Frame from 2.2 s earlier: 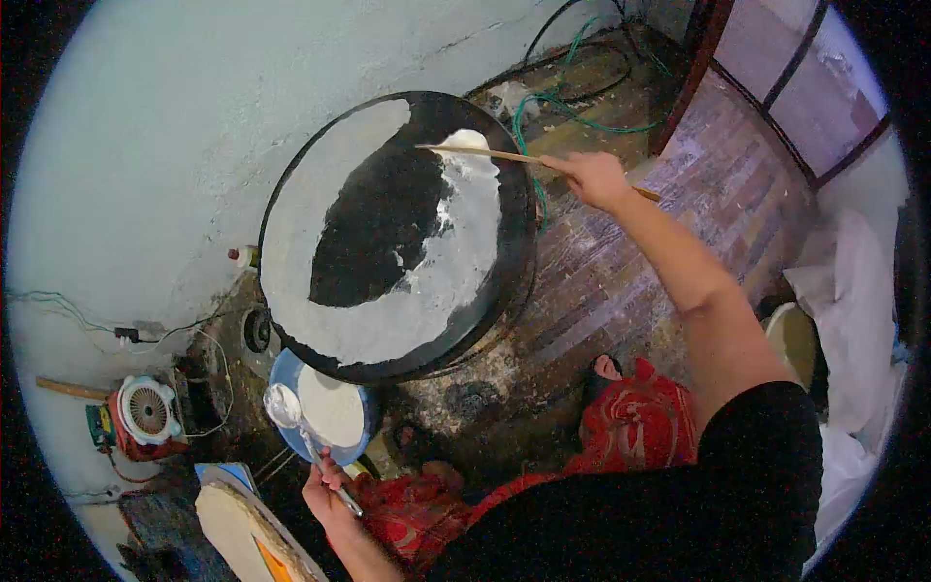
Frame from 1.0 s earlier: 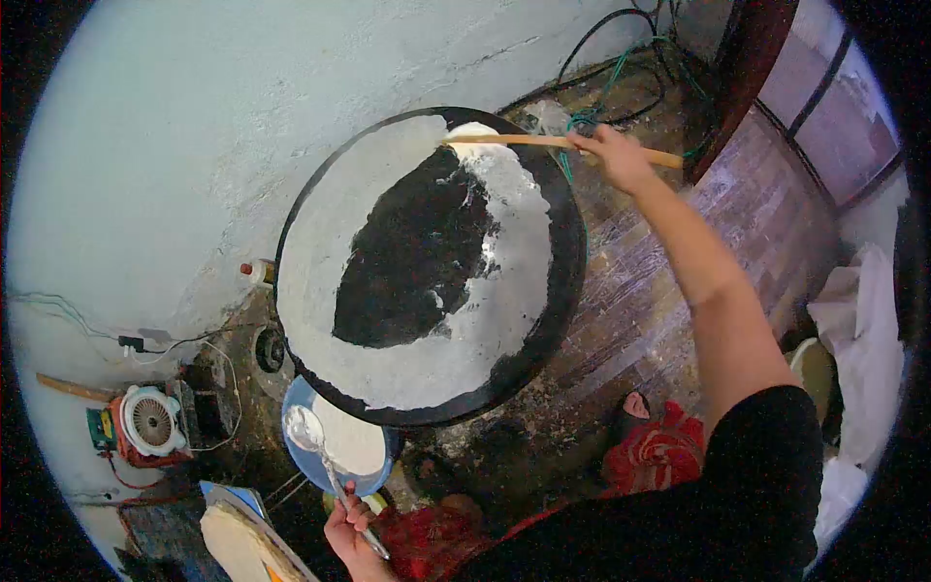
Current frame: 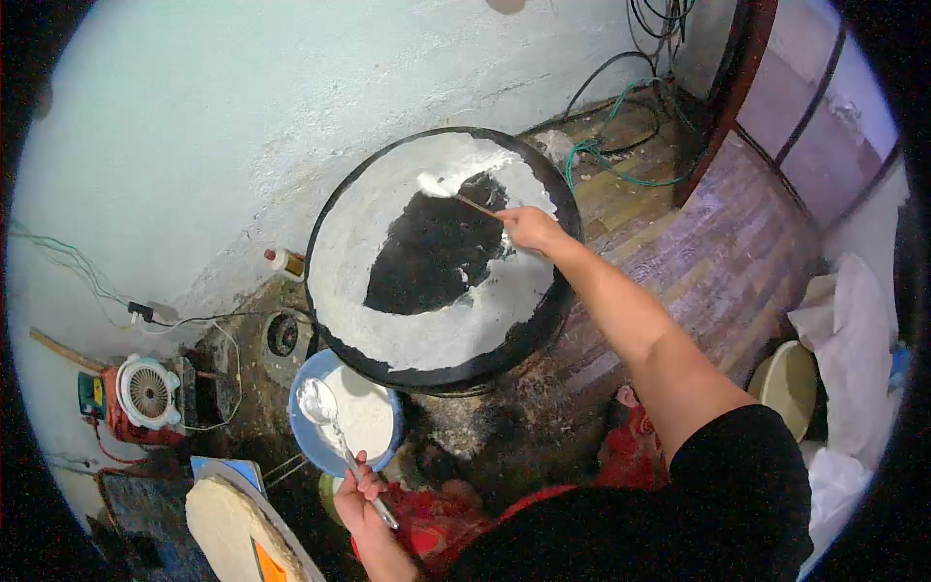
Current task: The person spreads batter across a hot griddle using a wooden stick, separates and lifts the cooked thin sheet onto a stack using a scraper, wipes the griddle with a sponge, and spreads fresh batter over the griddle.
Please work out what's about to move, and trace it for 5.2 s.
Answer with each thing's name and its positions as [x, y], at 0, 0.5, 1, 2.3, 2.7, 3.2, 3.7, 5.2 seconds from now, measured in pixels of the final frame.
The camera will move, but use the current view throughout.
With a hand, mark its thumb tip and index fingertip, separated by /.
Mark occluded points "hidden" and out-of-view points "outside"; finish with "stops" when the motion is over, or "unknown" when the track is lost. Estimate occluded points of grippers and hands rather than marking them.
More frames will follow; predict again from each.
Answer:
long wooden stick: [495, 215] [474, 229] [475, 246] [417, 349] [439, 339] [488, 272] [533, 240] [518, 280]
metal ladle: [343, 447] [338, 456] [333, 463] [336, 471] stops
left hand: [344, 468]/[363, 455] [341, 477]/[357, 464] [338, 485]/[353, 471] [341, 490]/[355, 478] stops
right hand: [511, 222]/[505, 216] [498, 237]/[490, 228] [494, 253]/[487, 244] [464, 359]/[444, 342] [494, 346]/[473, 326] [527, 304]/[512, 283] [557, 273]/[553, 256] [537, 304]/[530, 291]

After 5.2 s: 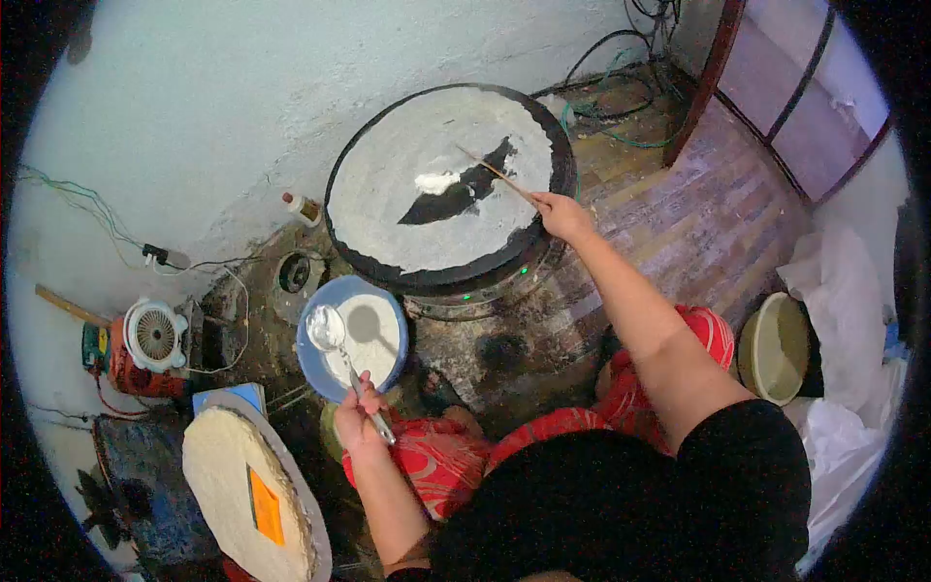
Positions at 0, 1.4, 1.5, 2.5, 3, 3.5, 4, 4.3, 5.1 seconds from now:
long wooden stick: [519, 189] [519, 215] [507, 230] [569, 187] [541, 217] [524, 241] [532, 247] [492, 270] [516, 250]
metal ladle: [349, 370] [349, 376] [349, 374] [356, 371] [358, 370] [358, 375] [372, 374] [396, 339] [375, 284]
left hand: [350, 384]/[368, 374] [350, 389]/[367, 377] [350, 388]/[367, 376] [354, 386]/[370, 375] [355, 386]/[372, 375] [355, 389]/[374, 379] [370, 393]/[388, 383] [399, 357]/[412, 353] [370, 304]/[393, 283]
right hand: [535, 209]/[530, 201] [546, 255]/[539, 226] [540, 264]/[532, 236] [587, 206]/[582, 193] [574, 236]/[566, 225] [563, 260]/[556, 247] [553, 274]/[545, 260] [520, 288]/[514, 273] [514, 277]/[516, 264]

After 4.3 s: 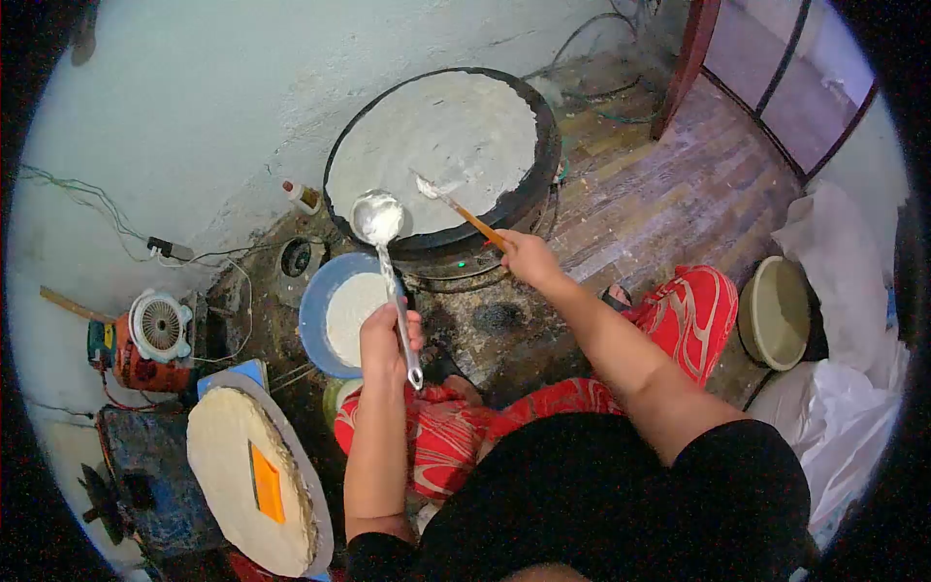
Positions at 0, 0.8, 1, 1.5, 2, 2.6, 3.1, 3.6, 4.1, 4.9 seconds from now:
long wooden stick: [483, 228] [506, 210] [441, 297] [469, 269] [530, 214] [498, 228] [489, 231] [467, 230] [480, 181] [456, 139]
metal ladle: [391, 285] [373, 230] [327, 253] [335, 340] [362, 350] stops
left hand: [395, 305]/[408, 301] [367, 251]/[388, 231] [318, 281]/[341, 260] [326, 353]/[341, 346] [356, 388]/[365, 381] unknown
right hand: [511, 244]/[504, 232] [504, 235]/[507, 224] [467, 292]/[462, 283] [497, 298]/[483, 268] [546, 238]/[540, 213] [542, 251]/[531, 234] [523, 261]/[514, 237] [501, 266]/[487, 242] [496, 203]/[494, 183] [472, 168]/[474, 162]

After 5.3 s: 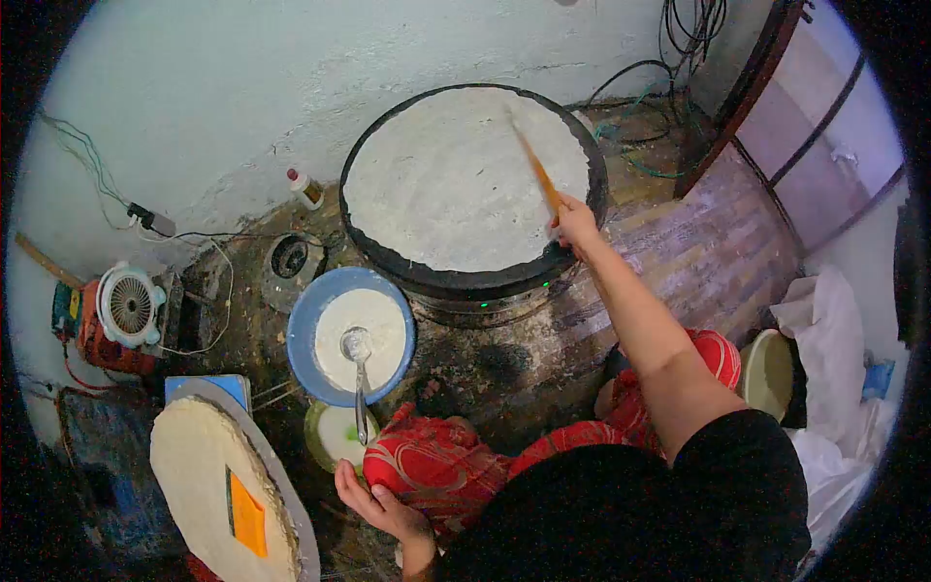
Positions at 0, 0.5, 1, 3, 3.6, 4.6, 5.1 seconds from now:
long wooden stick: [548, 189] [460, 204] [438, 237] hidden [391, 332] stops
orange plastic scraper: [246, 512] [246, 512] [246, 512] hidden [616, 183] hidden hidden
right hand: [560, 207]/[553, 194] [479, 230]/[470, 217] [459, 267]/[447, 255] unknown

